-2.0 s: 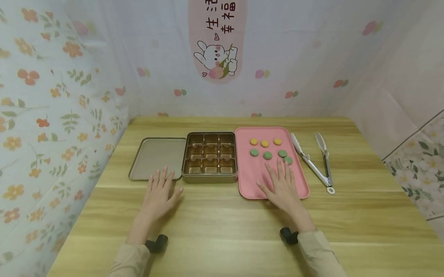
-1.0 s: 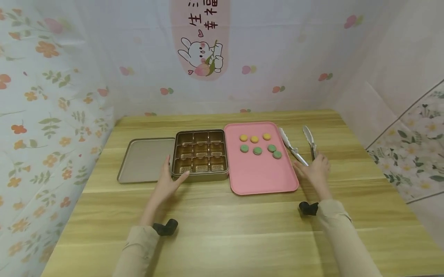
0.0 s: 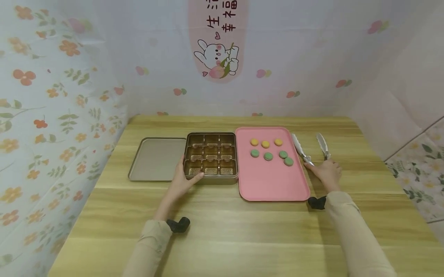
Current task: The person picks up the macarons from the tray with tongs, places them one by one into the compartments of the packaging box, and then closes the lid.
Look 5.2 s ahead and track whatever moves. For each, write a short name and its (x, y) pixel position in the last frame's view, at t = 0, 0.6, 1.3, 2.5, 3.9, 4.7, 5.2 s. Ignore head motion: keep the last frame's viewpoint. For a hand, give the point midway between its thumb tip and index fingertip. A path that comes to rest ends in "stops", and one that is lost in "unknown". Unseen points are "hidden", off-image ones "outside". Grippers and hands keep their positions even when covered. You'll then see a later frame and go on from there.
metal tongs with white tips: (318, 161) (328, 157) (328, 165) (328, 166) (281, 157) (264, 157) (263, 156)
green macaron: (289, 162) (289, 162) (289, 162) (289, 163) (244, 156) (230, 163) (229, 163)
right hand: (320, 166) (329, 165) (332, 167) (331, 169) (287, 158) (270, 159) (269, 159)

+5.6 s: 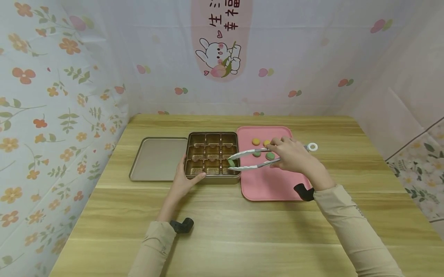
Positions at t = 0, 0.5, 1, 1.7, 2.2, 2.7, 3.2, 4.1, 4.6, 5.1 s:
metal tongs with white tips: (266, 156) (276, 154) (302, 158) (320, 163) (321, 162) (321, 163) (318, 164) (307, 160) (297, 157) (287, 154)
green macaron: (231, 163) (228, 172) stops
green macaron: (285, 154) (285, 154) (285, 154) (285, 154) (285, 154) (285, 155) (282, 156) (270, 153) (260, 153) (248, 151)
right hand: (272, 158) (281, 157) (308, 159) (324, 164) (326, 164) (325, 164) (323, 166) (313, 162) (305, 158) (293, 156)

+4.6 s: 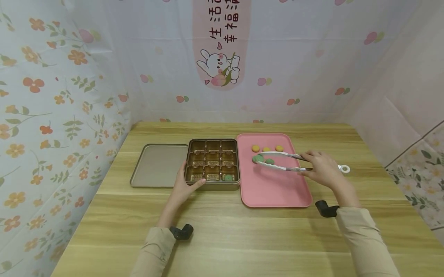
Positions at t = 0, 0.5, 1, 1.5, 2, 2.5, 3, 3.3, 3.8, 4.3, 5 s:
metal tongs with white tips: (296, 162) (285, 159) (266, 160) (249, 163) (246, 165) (246, 165) (278, 159) (296, 164) (303, 172) (304, 172) (303, 168)
green macaron: (259, 158) (248, 157) (231, 161) (215, 167) (213, 170) (210, 178) stops
right hand: (303, 164) (291, 161) (272, 162) (255, 164) (252, 167) (254, 166) (285, 160) (302, 166) (308, 173) (309, 174) (310, 169)

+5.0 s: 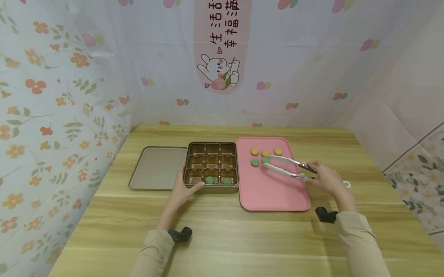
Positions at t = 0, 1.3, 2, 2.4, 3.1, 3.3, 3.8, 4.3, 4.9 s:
metal tongs with white tips: (301, 171) (244, 163) (228, 167) (229, 166) (259, 159) (272, 158) (294, 162) (288, 172) (286, 172)
green macaron: (266, 160) (208, 164) (195, 173) (194, 180) stops
right hand: (308, 172) (251, 165) (234, 167) (234, 167) (265, 161) (277, 160) (300, 164) (295, 172) (291, 173)

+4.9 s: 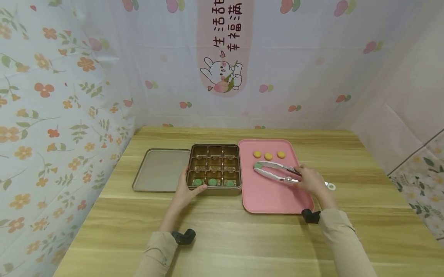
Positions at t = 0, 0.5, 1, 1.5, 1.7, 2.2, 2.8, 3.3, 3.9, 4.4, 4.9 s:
metal tongs with white tips: (289, 175) (285, 169) (271, 162) (266, 163) (266, 163) (270, 162) (293, 163) (305, 167) stops
green macaron: (258, 165) (253, 159) (237, 157) (231, 161) (231, 161) (231, 169) stops
right hand: (295, 176) (291, 170) (275, 166) (271, 165) (270, 165) (275, 165) (299, 164) (312, 170) (312, 174) (313, 174) (311, 170)

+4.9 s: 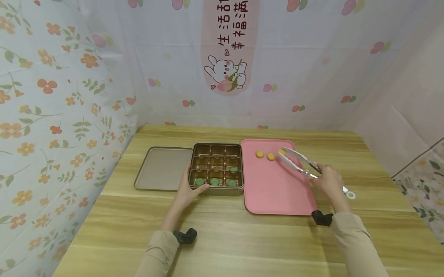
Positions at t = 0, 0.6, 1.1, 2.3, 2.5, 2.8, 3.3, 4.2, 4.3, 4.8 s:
metal tongs with white tips: (311, 169) (300, 163) (282, 161) (249, 167) (250, 167) (250, 167) (277, 162) (299, 171) stops
yellow macaron: (281, 152) (269, 146) (248, 147) (218, 162) (218, 162) (217, 164) stops
right hand: (315, 172) (304, 166) (286, 163) (255, 170) (255, 170) (256, 170) (281, 164) (303, 176) (304, 177) (303, 173)

